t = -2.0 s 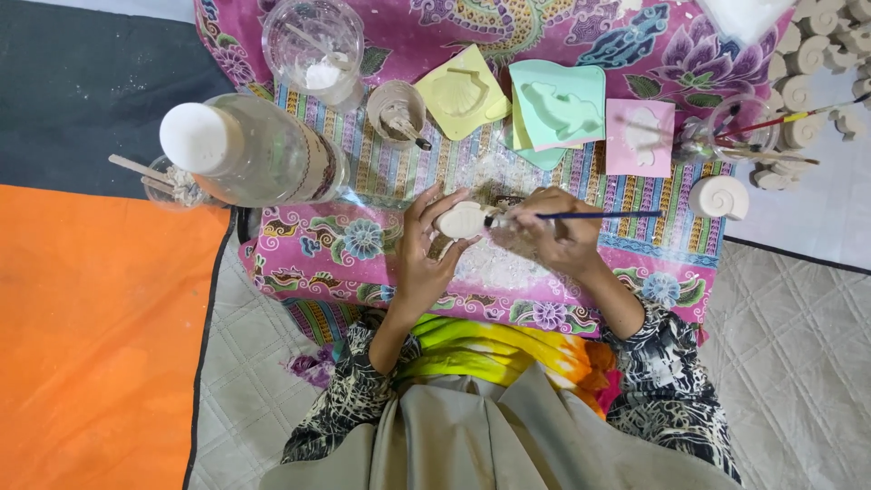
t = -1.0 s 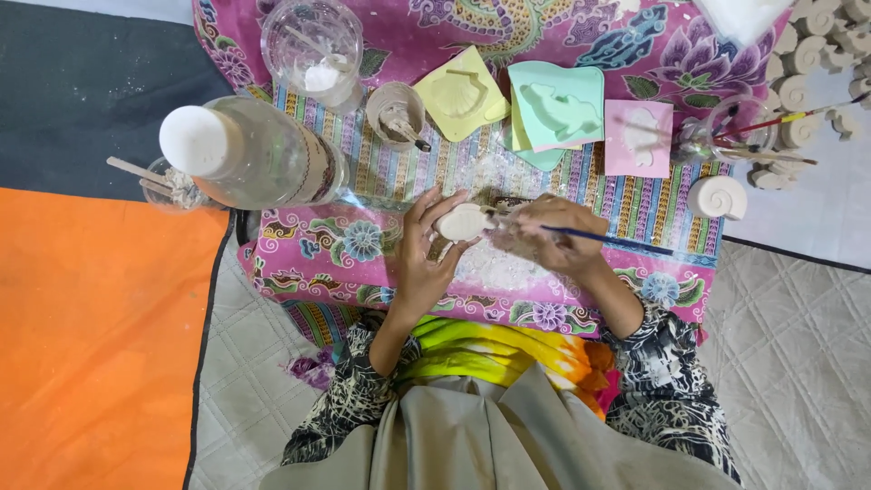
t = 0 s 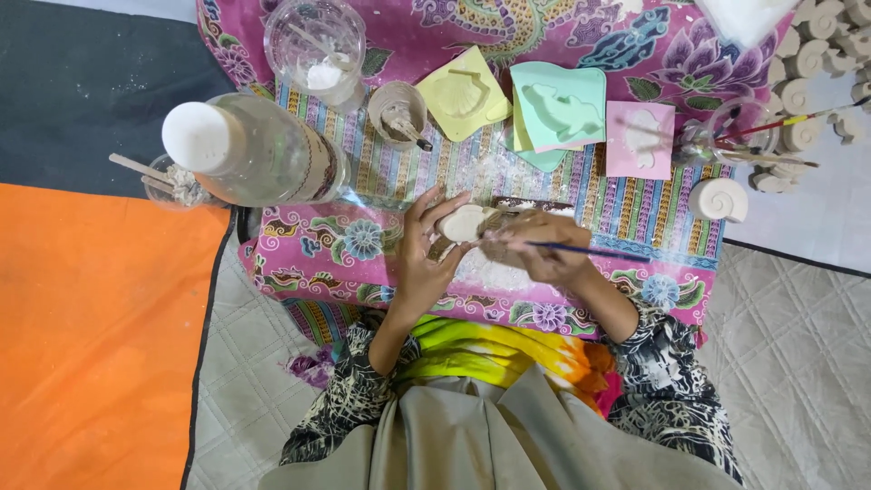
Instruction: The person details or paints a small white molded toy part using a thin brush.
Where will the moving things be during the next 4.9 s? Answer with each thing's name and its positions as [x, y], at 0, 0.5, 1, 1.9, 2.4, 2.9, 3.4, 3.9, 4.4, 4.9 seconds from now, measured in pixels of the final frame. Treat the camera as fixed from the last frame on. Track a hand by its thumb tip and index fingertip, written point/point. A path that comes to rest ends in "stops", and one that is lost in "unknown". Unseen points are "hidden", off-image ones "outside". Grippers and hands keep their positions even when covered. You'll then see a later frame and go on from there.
thin blue paintbrush: [561, 246] [588, 216] [582, 209] [616, 180] [833, 202] [842, 116] [807, 119] [822, 118] [840, 123] [840, 123]
small oval white molded piece: [465, 223] [469, 227] [467, 226] [473, 225] [480, 228] [481, 229] [483, 229] [485, 228] [480, 226] [488, 239]
left hand: [476, 238]/[437, 184] [479, 240]/[438, 185] [476, 240]/[434, 185] [481, 243]/[442, 187] [486, 251]/[454, 193] [487, 252]/[456, 195] [486, 251]/[456, 196] [490, 251]/[457, 195] [483, 250]/[450, 194] [494, 257]/[458, 198]
right hand: [514, 239]/[508, 235] [532, 208]/[527, 207] [529, 211]/[523, 208] [574, 217]/[582, 187] [750, 215]/[757, 194] [800, 110]/[794, 102] [792, 108]/[801, 103] [787, 111]/[810, 102] [848, 124]/outside [520, 248]/[498, 200]

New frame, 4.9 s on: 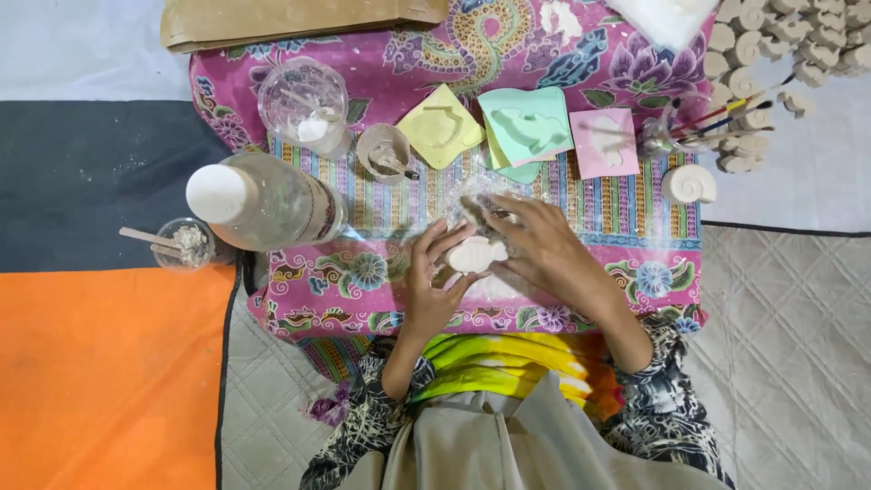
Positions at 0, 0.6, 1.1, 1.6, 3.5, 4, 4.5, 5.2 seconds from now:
small oval white molded piece: [475, 255] [474, 229] hidden hidden hidden hidden hidden hidden
white dolphin-shaped molded piece: hidden hidden hidden hidden outside [492, 205] [494, 238] [464, 240]
left hand: [483, 271]/[442, 219] [487, 268]/[427, 211] [503, 265]/[488, 250] [514, 276]/[508, 259] [493, 264]/[487, 257] [485, 266]/[476, 241] [494, 264]/[473, 227] [473, 274]/[455, 241]
right hand: [506, 259]/[479, 217] [505, 224]/[486, 204] outside outside [535, 43]/outside [514, 210]/[506, 189] [505, 240]/[496, 226] [521, 220]/[516, 203]

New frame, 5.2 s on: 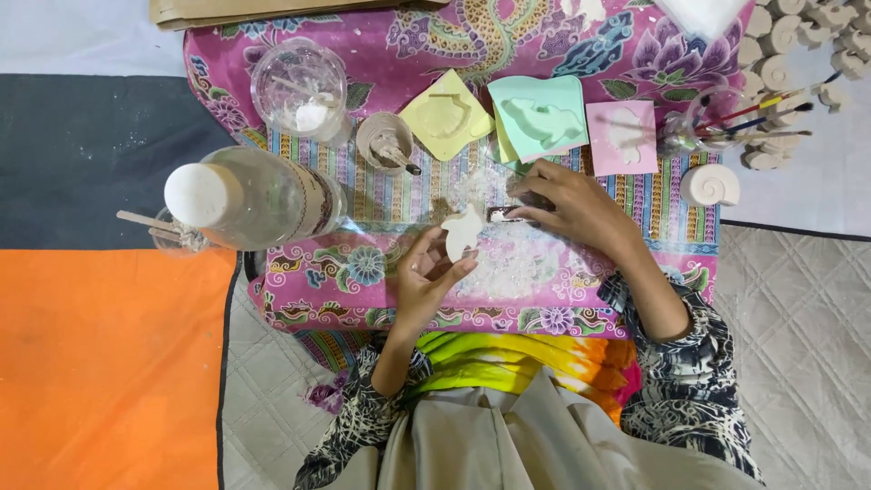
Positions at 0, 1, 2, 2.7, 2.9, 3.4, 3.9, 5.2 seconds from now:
white dolphin-shaped molded piece: [463, 231] [442, 228] [476, 236] [479, 225] [464, 208] [483, 214] [483, 222] [474, 235]
dark flat scraper blade: [520, 214] [514, 192] [527, 208] [527, 204] [514, 191] [513, 190] [527, 188] [522, 195]
left hand: [470, 266]/[454, 231] [432, 238]/[428, 200] [476, 253]/[467, 205] [475, 253]/[464, 211] [464, 244]/[450, 206] [456, 228]/[473, 208] [468, 235]/[467, 205] [482, 255]/[453, 204]
right hand: [523, 213]/[518, 195] [524, 211]/[509, 194] [485, 215]/[473, 201] [493, 214]/[488, 181] [511, 210]/[516, 180] [515, 195]/[505, 172] [496, 239]/[490, 202] [494, 237]/[496, 228]

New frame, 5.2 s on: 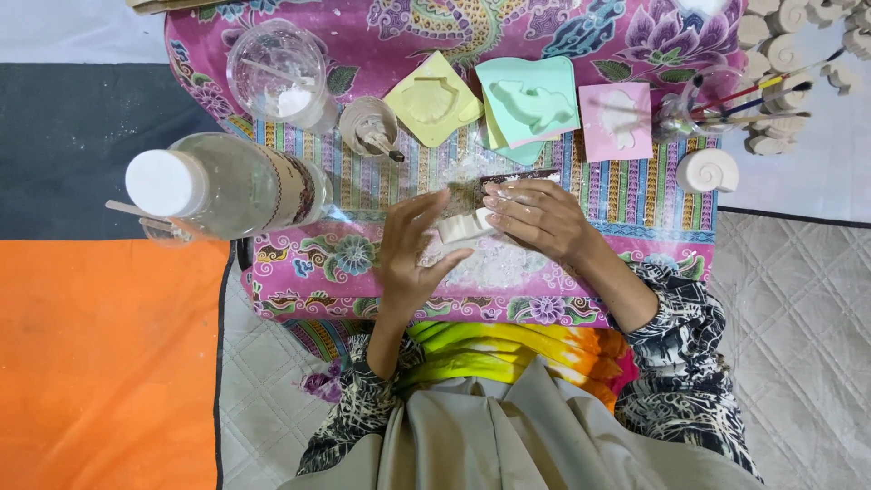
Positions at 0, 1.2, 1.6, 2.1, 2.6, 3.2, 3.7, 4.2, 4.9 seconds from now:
thin blue paintbrush: [747, 105] [747, 105] [864, 130] [492, 137] [530, 142] [575, 163] [559, 171] [566, 163] [567, 170]
white dolphin-shaped molded piece: [465, 226] [467, 219] [466, 222] [447, 210] [455, 219] [463, 224] [463, 230] [461, 229] [462, 237]
left hand: [475, 245]/[442, 195] [464, 236]/[460, 208] [461, 235]/[457, 207] [439, 219]/[433, 192] [439, 229]/[438, 208] [452, 236]/[456, 214] stops
right hand: [487, 227]/[488, 218] [752, 84]/[788, 91] outside [510, 203]/[497, 194] [515, 192]/[522, 141] [503, 191]/[512, 182] [499, 199]/[505, 191] [503, 186]/[505, 179] [508, 191]/[507, 184]

